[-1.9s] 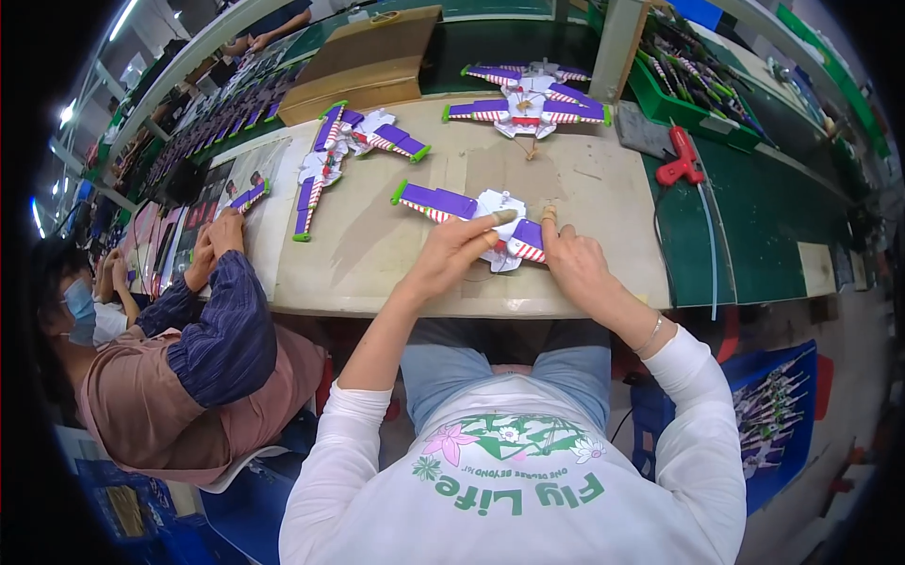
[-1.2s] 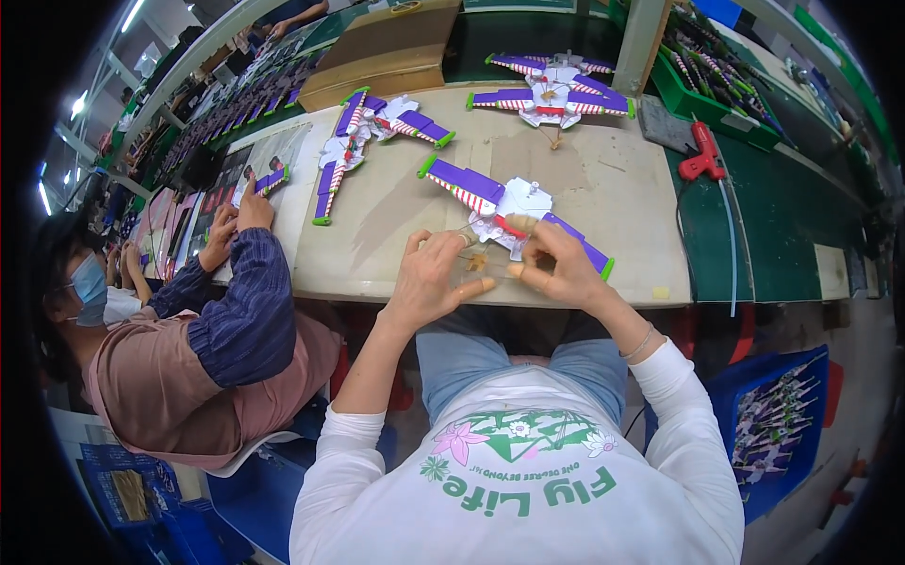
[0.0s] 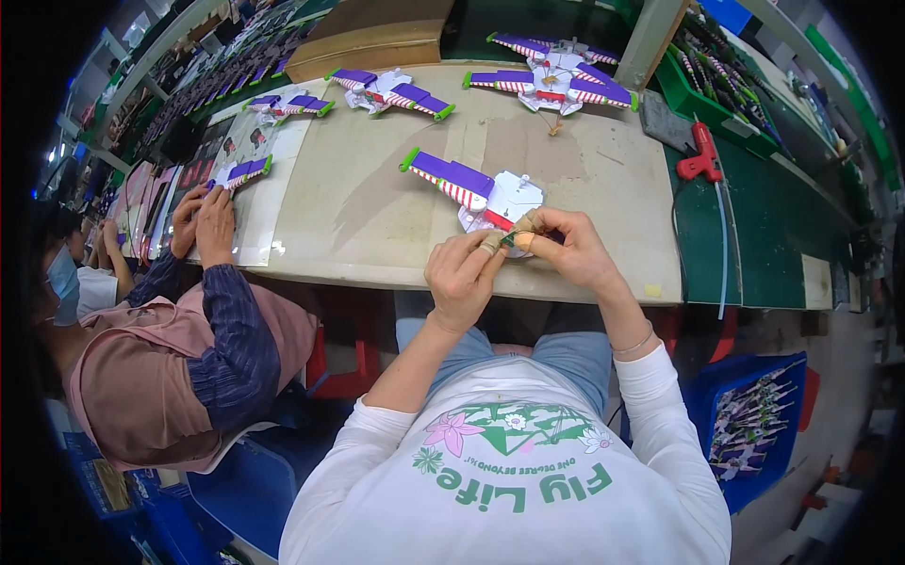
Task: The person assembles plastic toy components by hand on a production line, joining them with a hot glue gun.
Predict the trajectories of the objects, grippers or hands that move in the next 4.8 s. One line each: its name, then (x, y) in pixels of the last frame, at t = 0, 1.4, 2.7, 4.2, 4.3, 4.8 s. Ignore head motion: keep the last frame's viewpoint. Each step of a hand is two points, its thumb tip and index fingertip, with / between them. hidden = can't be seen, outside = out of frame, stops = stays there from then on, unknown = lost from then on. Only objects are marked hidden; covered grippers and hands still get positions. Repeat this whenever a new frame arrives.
purple and white toy wing assembly: (506, 209) (502, 207) (399, 28) (388, 23) stops
purple and white toy wing assembly: (552, 89) (552, 89) (550, 134) (532, 193) (532, 198) (536, 188)
left hand: (501, 251)/(494, 240) (482, 257)/(470, 258) (397, 57)/(366, 55) (541, 220)/(525, 221) (527, 206)/(514, 218) (512, 255)/(496, 237)
right hand: (517, 243)/(517, 240) (510, 236)/(509, 229) (609, 167)/(604, 150) (592, 220)/(592, 211) (593, 223)/(592, 212) (543, 239)/(541, 201)

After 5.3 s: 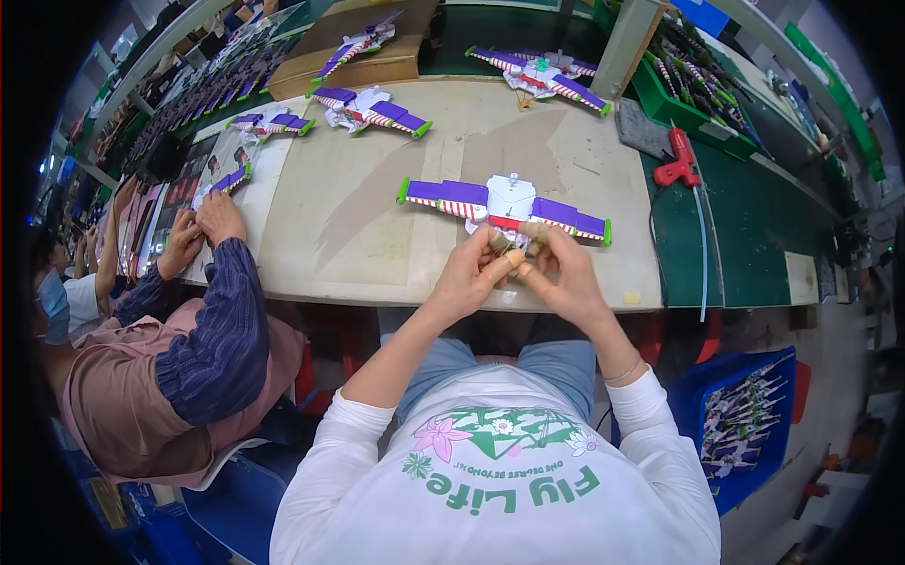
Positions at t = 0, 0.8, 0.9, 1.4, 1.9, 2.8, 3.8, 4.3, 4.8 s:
left hand: (514, 259)/(508, 252) (508, 251)/(497, 247) (507, 250)/(495, 247) (506, 245)/(492, 248) (508, 246)/(496, 252) (498, 256)/(496, 255) (495, 222)/(476, 235) stops
right hand: (525, 267)/(525, 229) (523, 234)/(528, 231) (521, 231)/(525, 227) (523, 222)/(526, 220) (518, 226)/(523, 222) (513, 232)/(520, 228) stops

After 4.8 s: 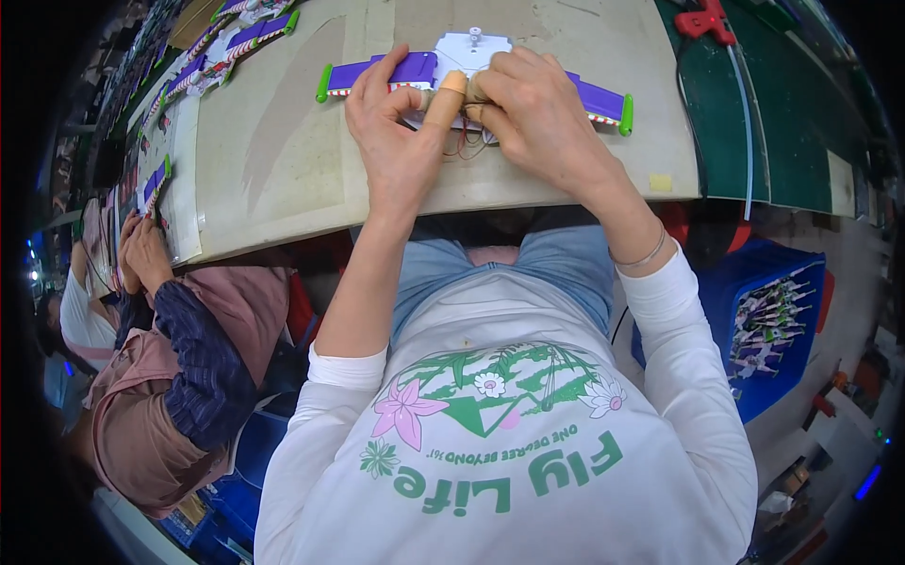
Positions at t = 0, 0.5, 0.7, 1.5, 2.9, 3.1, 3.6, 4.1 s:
purple and white toy wing assembly: (472, 79) (479, 82) (479, 82) (485, 87) (443, 59) outside outside outside
purple and white toy wing assembly: outside outside outside outside outside outside (485, 11) (468, 67)
left hand: (457, 96)/(428, 121) (459, 95)/(433, 120) (459, 100)/(435, 125) (461, 100)/(434, 132) (384, 113)/(355, 68) outside outside (443, 81)/(440, 101)
right hand: (485, 110)/(487, 102) (491, 120)/(488, 104) (494, 120)/(483, 104) (484, 119)/(486, 114) outside outside (575, 69)/(575, 31) (561, 100)/(540, 54)

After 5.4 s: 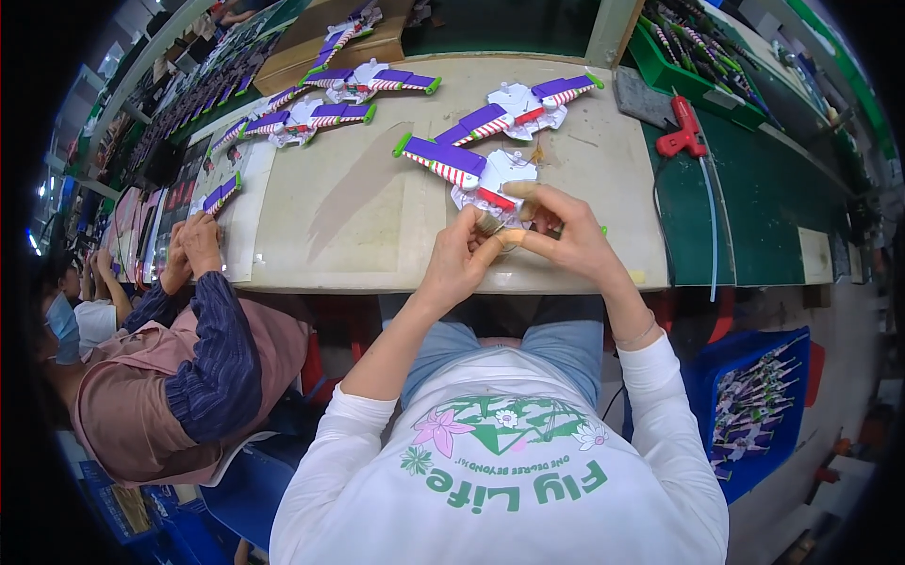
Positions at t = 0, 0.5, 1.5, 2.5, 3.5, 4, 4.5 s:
purple and white toy wing assembly: (501, 188) (497, 188) (496, 186) (508, 194) (368, 21) (377, 16) hidden
purple and white toy wing assembly: (523, 109) (523, 109) (523, 109) (538, 115) (505, 176) (508, 178) (505, 184)
left hand: (504, 237)/(496, 225) (501, 236)/(491, 225) (489, 225)/(484, 223) (465, 218)/(462, 182) (366, 55)/(347, 43) (458, 167)/(455, 152) (491, 223)/(487, 182)
right hand: (516, 236)/(510, 197) (515, 225)/(513, 226) (505, 202)/(513, 201) (578, 118)/(549, 83) (555, 202)/(554, 156) (575, 208)/(566, 170) (573, 215)/(560, 174)

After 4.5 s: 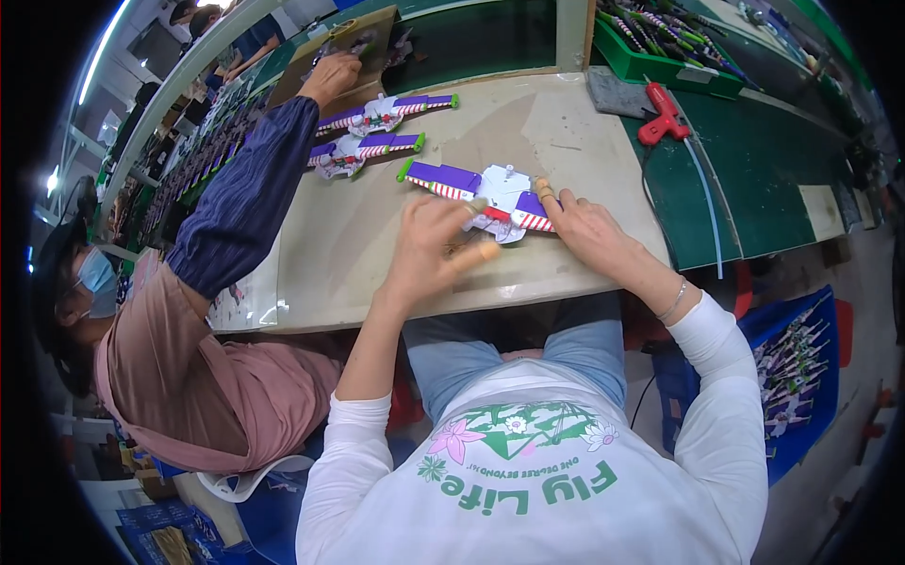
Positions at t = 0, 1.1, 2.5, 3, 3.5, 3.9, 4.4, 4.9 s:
left hand: (486, 241)/(476, 203) (463, 251)/(452, 238) (510, 254)/(481, 203) (508, 249)/(490, 212) (498, 248)/(485, 254) (496, 238)/(468, 222) (487, 240)/(476, 248) (481, 241)/(477, 243)
right hand: (566, 220)/(546, 183) (502, 243)/(495, 193) (510, 252)/(506, 233) (517, 242)/(513, 236) (505, 226)/(506, 219) (505, 222)/(509, 219) (501, 222)/(507, 217) (493, 220)/(502, 217)

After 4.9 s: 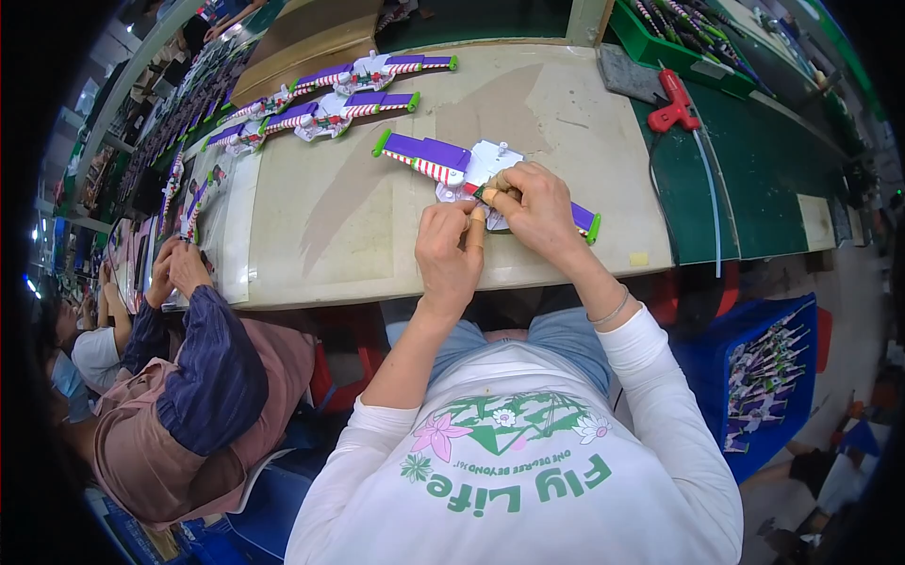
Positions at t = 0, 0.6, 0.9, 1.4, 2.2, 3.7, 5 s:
purple and white toy wing assembly: (485, 178) (482, 173) (483, 182) (473, 179) (321, 32) (308, 38) (308, 38)
purple and white toy wing assembly: hidden hidden hidden hidden (410, 9) (400, 18) (505, 162)
left hand: (476, 216)/(472, 218) (479, 232)/(478, 226) (481, 242)/(474, 243) (435, 204)/(413, 157) (315, 47)/(286, 52) (394, 47)/(386, 54) (421, 155)/(432, 103)
right hand: (490, 194)/(500, 192) (488, 197)/(493, 194) (498, 215)/(492, 206) (488, 209)/(485, 189) (503, 122)/(522, 102) (510, 135)/(522, 108) (569, 182)/(566, 145)

